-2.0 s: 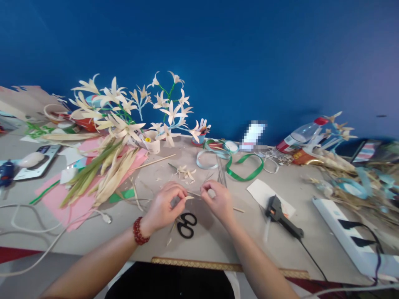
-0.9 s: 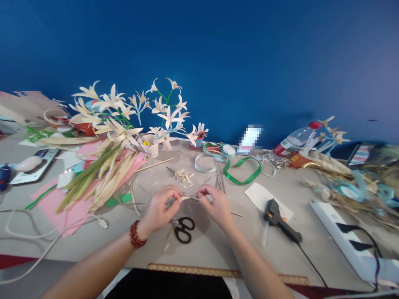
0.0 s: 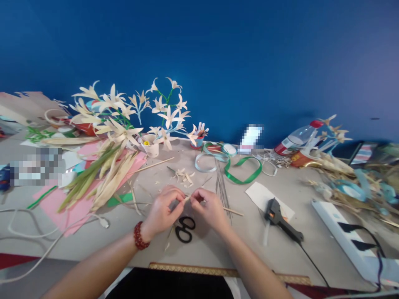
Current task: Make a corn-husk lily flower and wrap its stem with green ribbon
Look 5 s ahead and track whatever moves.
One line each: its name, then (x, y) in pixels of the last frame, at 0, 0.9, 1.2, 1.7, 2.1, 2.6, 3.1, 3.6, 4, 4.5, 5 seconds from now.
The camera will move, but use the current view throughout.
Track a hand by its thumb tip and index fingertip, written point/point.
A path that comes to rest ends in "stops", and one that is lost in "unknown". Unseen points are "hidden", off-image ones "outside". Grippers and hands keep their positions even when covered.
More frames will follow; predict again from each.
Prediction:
small cream corn-husk petal: (186, 199) (182, 199) (186, 198) (187, 201) (184, 206) (180, 229) (187, 204) (187, 206) (188, 202) (185, 200) (184, 198)
left hand: (182, 201)/(183, 206) (181, 198)/(178, 204) (182, 197)/(184, 198) (182, 196)/(180, 202) (183, 196)/(182, 202) (175, 190)/(181, 174) (178, 197)/(186, 193) (183, 206)/(192, 199) (185, 199)/(185, 202) stops
right hand: (194, 199)/(194, 202) (189, 204)/(182, 201) (190, 198)/(189, 201) (194, 204)/(188, 193) (191, 203)/(186, 200) (182, 237)/(181, 228) (186, 206)/(190, 208) (189, 204)/(191, 210) (191, 201)/(193, 205) (189, 201)/(191, 206) (189, 202)/(189, 207)

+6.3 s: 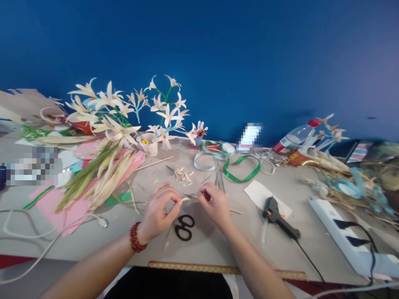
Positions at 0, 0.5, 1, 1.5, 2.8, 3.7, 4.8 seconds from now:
right hand: (200, 196)/(197, 200) (197, 197)/(197, 200) (194, 199)/(194, 202) (191, 203)/(190, 205) (189, 202)/(189, 204) (203, 192)/(201, 193) (188, 202)/(191, 207)

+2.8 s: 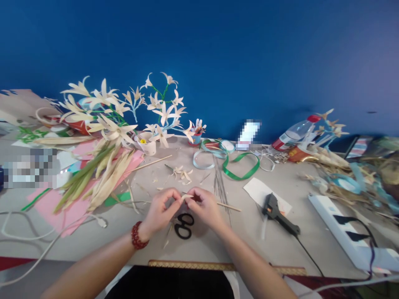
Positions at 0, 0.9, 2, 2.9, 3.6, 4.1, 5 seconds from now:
small cream corn-husk petal: (186, 196) (184, 196) (185, 204) (184, 191) (187, 192) (189, 198) (189, 199)
wooden stick: (212, 201) (212, 201) (212, 201) (213, 203) (206, 211) (201, 214) (201, 213)
left hand: (181, 198)/(181, 204) (180, 198)/(178, 203) (184, 203)/(182, 204) (179, 191)/(178, 193) (182, 195)/(181, 195) (184, 200)/(184, 203) (182, 202)/(180, 204)
right hand: (189, 201)/(188, 203) (202, 191)/(200, 191) (187, 201)/(190, 205) (202, 196)/(205, 195) (190, 197)/(189, 201) (186, 201)/(188, 214) (191, 202)/(191, 212)

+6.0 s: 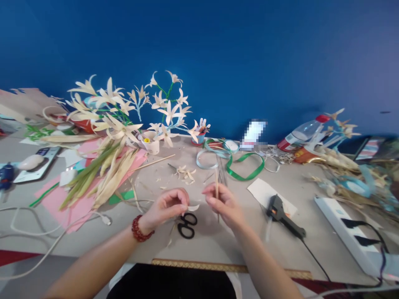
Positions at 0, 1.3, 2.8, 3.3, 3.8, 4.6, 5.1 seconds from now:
small cream corn-husk petal: (193, 208) (190, 208) (191, 208) (189, 200) (187, 203) (184, 186) (196, 175)
wooden stick: (218, 198) (202, 223) (213, 210) (208, 209) (206, 209) (217, 199) (208, 216)
left hand: (187, 206)/(185, 207) (188, 204)/(188, 207) (189, 206)/(186, 206) (186, 199)/(186, 202) (186, 203)/(191, 203) (181, 187)/(181, 186) (195, 179)/(197, 177)
right hand: (212, 199)/(207, 194) (195, 205)/(205, 225) (192, 212)/(193, 212) (191, 203)/(192, 206) (189, 204)/(196, 215) (208, 196)/(210, 213) (201, 211)/(198, 211)

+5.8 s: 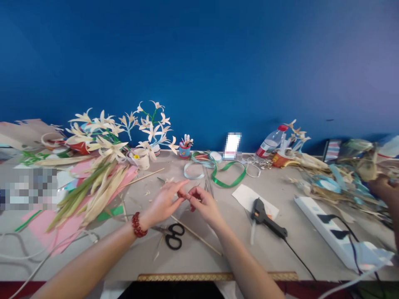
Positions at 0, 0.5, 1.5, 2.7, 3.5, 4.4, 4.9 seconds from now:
long green corn-husk leaf: hidden hidden (71, 179) (37, 222) (165, 200) (167, 207) (169, 206)
left hand: (183, 197)/(190, 181) (181, 191)/(186, 190) (91, 190)/(96, 186) (88, 230)/(95, 224) (175, 214)/(179, 218) (176, 220)/(179, 227) (175, 216)/(175, 225)
right hand: (187, 195)/(189, 199) (193, 190)/(195, 194) (181, 214)/(181, 216) (178, 214)/(179, 217) (181, 220)/(184, 216) (173, 218)/(177, 220) (178, 215)/(180, 220)

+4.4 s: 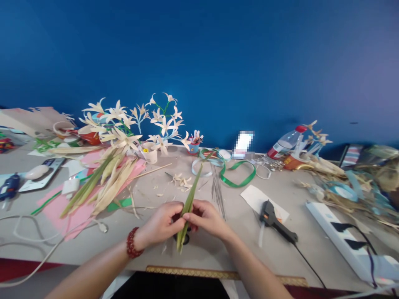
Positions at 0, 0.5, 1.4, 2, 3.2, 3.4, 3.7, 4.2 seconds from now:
long green corn-husk leaf: (188, 207) (190, 207) (190, 203) (195, 200) (121, 189) (113, 187) (124, 188) (124, 188)
thin green corn-husk strip: hidden hidden hidden hidden (206, 194) (199, 201) (196, 203) (192, 202)
left hand: (186, 217)/(189, 224) (185, 213)/(185, 221) (183, 212)/(182, 217) (183, 215)/(184, 220) unknown
right hand: (184, 215)/(186, 217) (188, 213)/(190, 217) (191, 214)/(190, 217) (190, 213)/(192, 218) (205, 192)/(208, 198) (199, 198)/(202, 203) (196, 199)/(199, 204) (192, 199)/(195, 205)

